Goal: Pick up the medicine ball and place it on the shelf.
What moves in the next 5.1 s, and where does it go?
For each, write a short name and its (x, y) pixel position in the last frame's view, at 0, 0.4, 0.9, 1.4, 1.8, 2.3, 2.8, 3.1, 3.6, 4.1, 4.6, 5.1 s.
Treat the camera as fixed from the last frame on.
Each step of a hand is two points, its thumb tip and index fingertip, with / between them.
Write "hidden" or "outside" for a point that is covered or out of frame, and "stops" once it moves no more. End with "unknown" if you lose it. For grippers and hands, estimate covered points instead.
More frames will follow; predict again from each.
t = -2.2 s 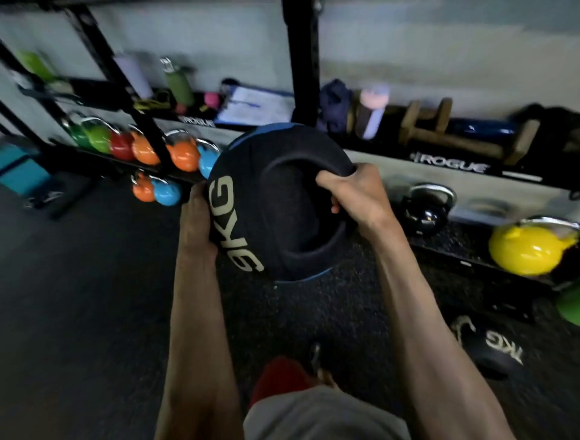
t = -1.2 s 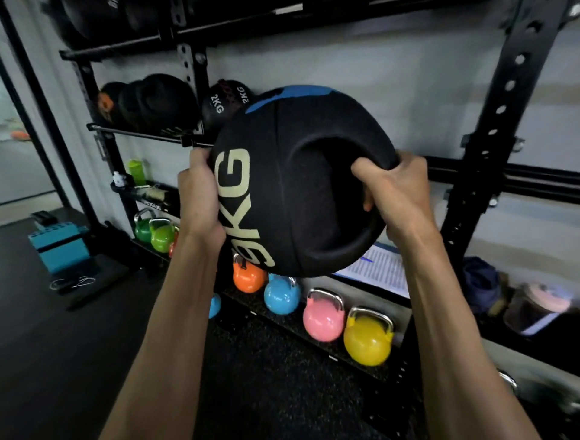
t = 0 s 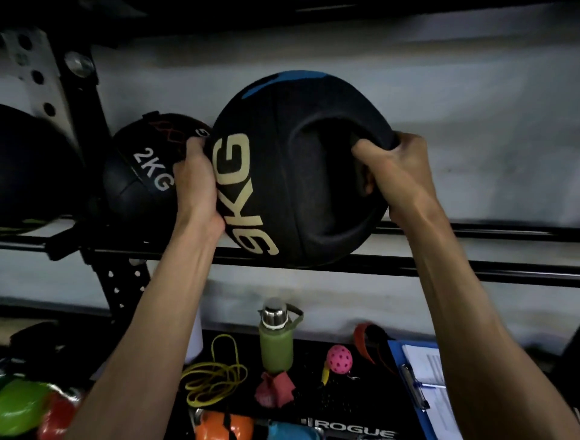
black and blue 9 kg medicine ball: (301, 168) (301, 169) (304, 173) (312, 172) stops
left hand: (210, 142)/(232, 148) (228, 138)/(248, 147) (234, 144)/(251, 148) (272, 218)/(259, 196) outside outside unknown
right hand: (354, 148)/(361, 159) (344, 152)/(348, 161) (347, 153)/(349, 163) (390, 224)/(396, 206) outside unknown

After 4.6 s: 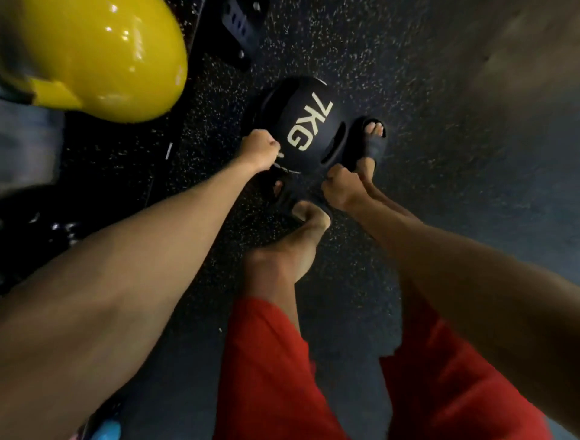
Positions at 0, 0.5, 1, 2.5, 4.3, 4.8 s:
left hand: (274, 144)/(275, 153) (273, 110)/(266, 105) (265, 117)/(263, 121) unknown
right hand: (329, 181)/(331, 181) (327, 150)/(330, 151) (349, 132)/(353, 137) unknown

